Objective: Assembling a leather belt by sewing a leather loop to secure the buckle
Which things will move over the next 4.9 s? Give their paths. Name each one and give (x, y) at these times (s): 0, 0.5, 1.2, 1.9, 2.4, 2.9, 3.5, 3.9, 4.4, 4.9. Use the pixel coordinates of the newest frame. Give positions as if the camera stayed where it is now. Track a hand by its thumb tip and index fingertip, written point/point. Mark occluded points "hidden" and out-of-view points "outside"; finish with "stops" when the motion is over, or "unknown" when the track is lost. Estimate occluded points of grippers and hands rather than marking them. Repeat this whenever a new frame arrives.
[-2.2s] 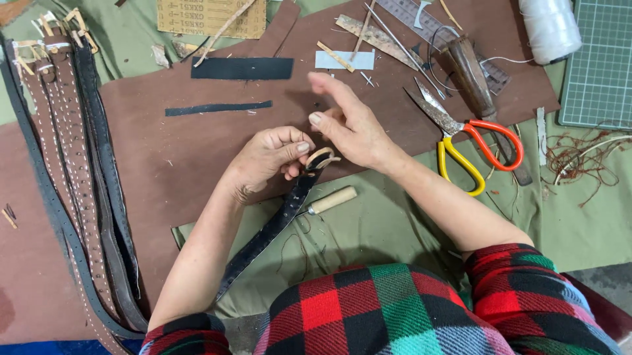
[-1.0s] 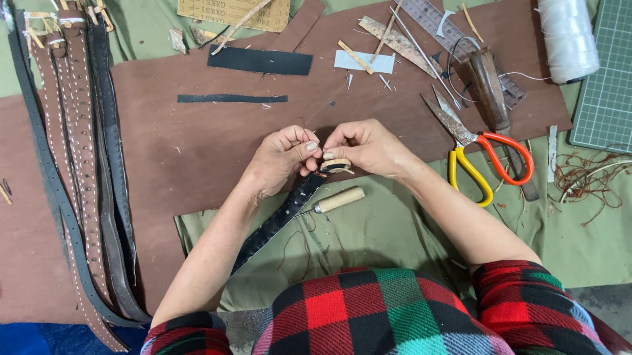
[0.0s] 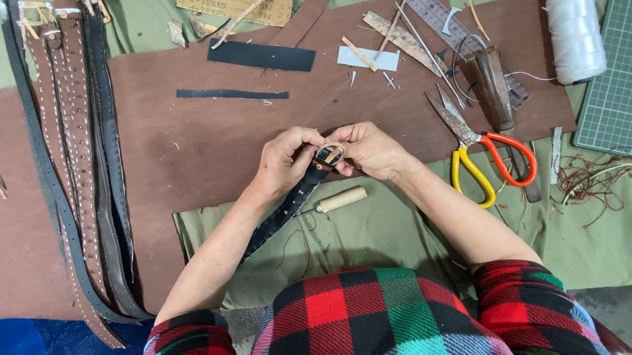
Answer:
left hand: (318, 146)/(326, 144) (315, 141)/(322, 132) (317, 152)/(321, 144) (299, 149)/(304, 147) (301, 140)/(304, 135) (295, 141)/(302, 133) (288, 132)/(292, 133) (278, 131)/(282, 131) (273, 128)/(276, 124) (273, 124)/(277, 123)
right hand: (327, 150)/(319, 148) (324, 151)/(322, 146) (339, 152)/(332, 149) (341, 152)/(336, 151) (325, 162)/(322, 161) (323, 160)/(319, 154) (317, 160)/(316, 156) (328, 147)/(327, 164) (334, 129)/(338, 150) (335, 121)/(344, 144)

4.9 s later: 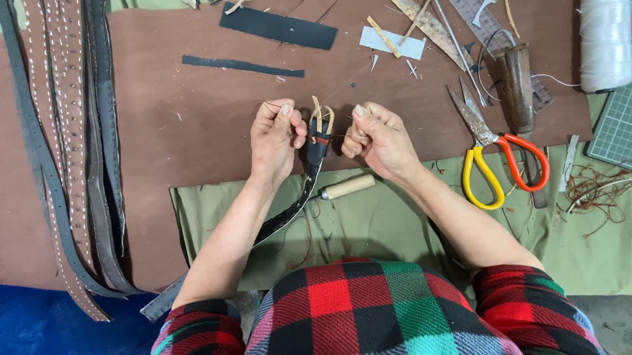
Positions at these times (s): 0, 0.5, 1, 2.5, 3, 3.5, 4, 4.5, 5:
black leather belt with wooden buckle: (302, 197) (294, 196) (299, 198) (296, 193) (291, 205) (297, 200) (298, 210) (290, 224) (297, 218)
left hand: (287, 103)/(291, 102) (274, 108)/(279, 116) (279, 109)/(292, 108) (290, 109)/(301, 113) (322, 151)/(302, 142) (327, 138)/(312, 126) (320, 134)/(315, 132) (324, 140)/(315, 135) (320, 145)/(315, 137)
right hand: (356, 105)/(363, 132) (365, 96)/(364, 121) (374, 89)/(370, 116) (358, 97)/(361, 117) (340, 112)/(339, 100) (347, 129)/(348, 106) (334, 138)/(333, 133) (334, 138)/(335, 137) (333, 138)/(333, 141)

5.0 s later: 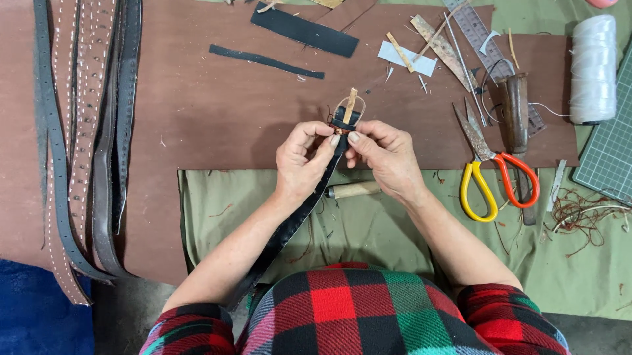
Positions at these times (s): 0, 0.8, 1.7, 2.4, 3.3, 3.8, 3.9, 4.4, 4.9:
black leather belt with wooden buckle: (306, 205) (306, 209) (311, 205) (302, 220) (308, 222) (309, 213) stops
left hand: (336, 138)/(332, 130) (337, 140)/(333, 135) (331, 138)/(315, 118) (345, 152)/(334, 127) (355, 158)/(340, 135) (349, 152)/(332, 125) (348, 152)/(330, 125) (342, 152)/(330, 123) (336, 147)/(329, 125)
right hand: (349, 132)/(349, 136) (349, 133)/(350, 135) (349, 133)/(346, 132) (366, 119)/(372, 101) (368, 118)/(368, 125) (355, 136)/(354, 130) (351, 140)/(347, 135) (347, 143)/(344, 137) (348, 144)/(344, 139)

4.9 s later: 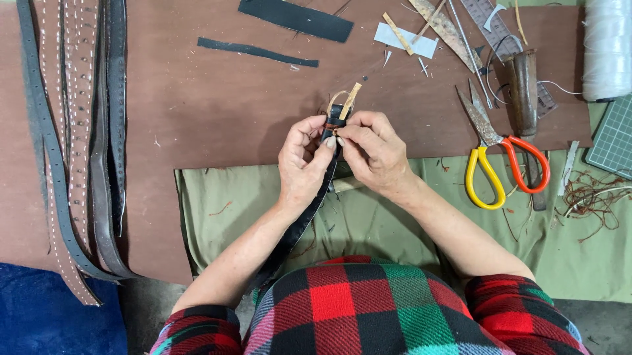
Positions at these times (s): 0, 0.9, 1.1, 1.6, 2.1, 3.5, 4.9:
left hand: (332, 139)/(323, 116) (336, 136)/(330, 119) (339, 135)/(333, 119) (337, 134)/(331, 119) (337, 130)/(335, 113) (347, 131)/(336, 109) (343, 124)/(337, 103)
right hand: (343, 135)/(339, 131) (352, 127)/(349, 128) (351, 125)/(348, 125) (349, 122)/(350, 122) (353, 122)/(355, 116) (352, 118)/(356, 115) (365, 110)/(364, 103)

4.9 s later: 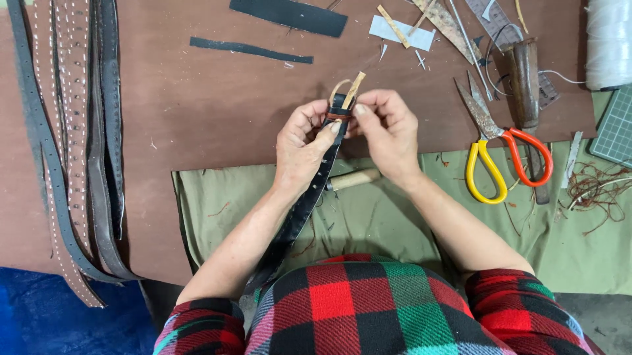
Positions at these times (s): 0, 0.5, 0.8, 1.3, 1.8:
black leather belt with wooden buckle: (309, 197) (308, 183) (302, 152) (305, 135) (306, 134)
left hand: (338, 123)/(332, 102) (308, 97)/(316, 93) (308, 38)/(310, 44) (306, 19)/(307, 17) (300, 27)/(307, 36)
right hand: (360, 108)/(360, 100) (347, 103)/(341, 103) (335, 46)/(326, 43) (327, 39)/(325, 38) (328, 48)/(317, 39)

